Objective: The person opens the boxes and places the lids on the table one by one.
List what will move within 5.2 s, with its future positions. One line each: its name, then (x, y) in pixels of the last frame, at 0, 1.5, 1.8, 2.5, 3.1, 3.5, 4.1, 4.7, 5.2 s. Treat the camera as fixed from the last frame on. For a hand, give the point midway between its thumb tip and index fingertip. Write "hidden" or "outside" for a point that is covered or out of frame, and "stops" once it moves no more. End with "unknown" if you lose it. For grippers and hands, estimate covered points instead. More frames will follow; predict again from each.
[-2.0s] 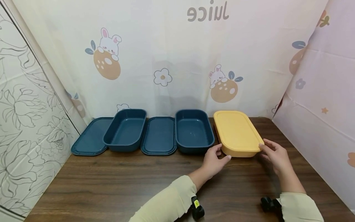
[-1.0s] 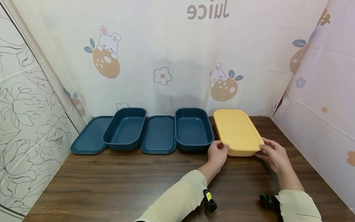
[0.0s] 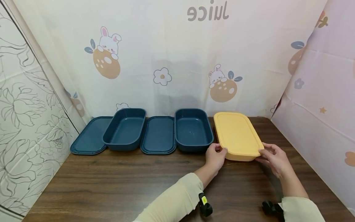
yellow plastic box: (237, 141) (237, 147) (237, 149) (236, 151) (237, 153) stops
yellow plastic lid: (237, 133) (237, 140) (237, 141) (237, 143) (238, 145) stops
left hand: (231, 148) (228, 154) (228, 156) (227, 158) (227, 161) (228, 163) (228, 161) (229, 161) (229, 157)
right hand: (265, 147) (266, 155) (266, 156) (267, 158) (268, 161) (269, 164) (269, 163) (260, 162) (246, 170)

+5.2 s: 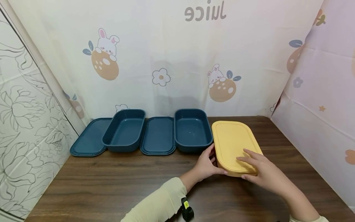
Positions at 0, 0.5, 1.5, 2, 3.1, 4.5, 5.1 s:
yellow plastic lid: (237, 146) (237, 146) (239, 141) (240, 141) (246, 138) (254, 131) (260, 132)
right hand: (246, 170) (247, 172) (252, 166) (254, 166) (263, 161) (276, 156) (283, 155)

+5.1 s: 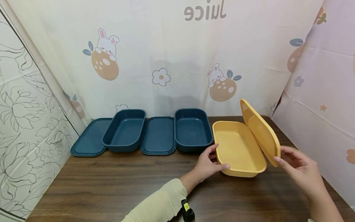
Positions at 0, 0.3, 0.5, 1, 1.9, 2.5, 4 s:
yellow plastic lid: (261, 132) (264, 132) (266, 132) (269, 131) (275, 133) (279, 135) hidden
right hand: (283, 155) (286, 154) (288, 154) (293, 152) (300, 151) (305, 151) unknown

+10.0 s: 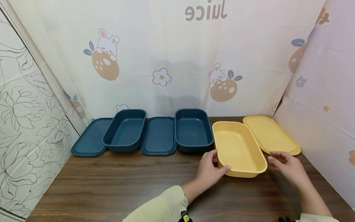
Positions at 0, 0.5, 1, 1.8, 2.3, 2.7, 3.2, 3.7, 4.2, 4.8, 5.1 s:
yellow plastic box: (239, 149) (238, 149) (239, 147) (238, 143) (238, 140) (237, 139) (236, 138) (236, 136) (235, 134) (234, 132) (234, 131)
left hand: (230, 159) (231, 161) (233, 160) (233, 156) (233, 154) (233, 152) (233, 149) (232, 147) (232, 144) (231, 142) (230, 141)
right hand: (276, 156) (269, 162) (269, 160) (268, 152) (267, 149) (266, 147) (266, 145) (267, 143) (266, 141) (265, 138) (264, 137)

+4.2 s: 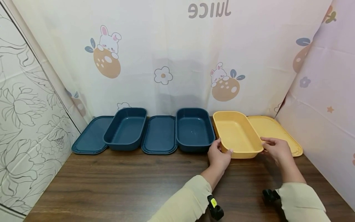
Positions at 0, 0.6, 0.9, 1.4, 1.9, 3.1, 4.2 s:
left hand: (233, 145) (232, 142) (232, 141) (231, 139) (232, 139) (233, 156) (209, 157)
right hand: (268, 141) (267, 138) (266, 137) (266, 136) (266, 135) (264, 140) (246, 154)

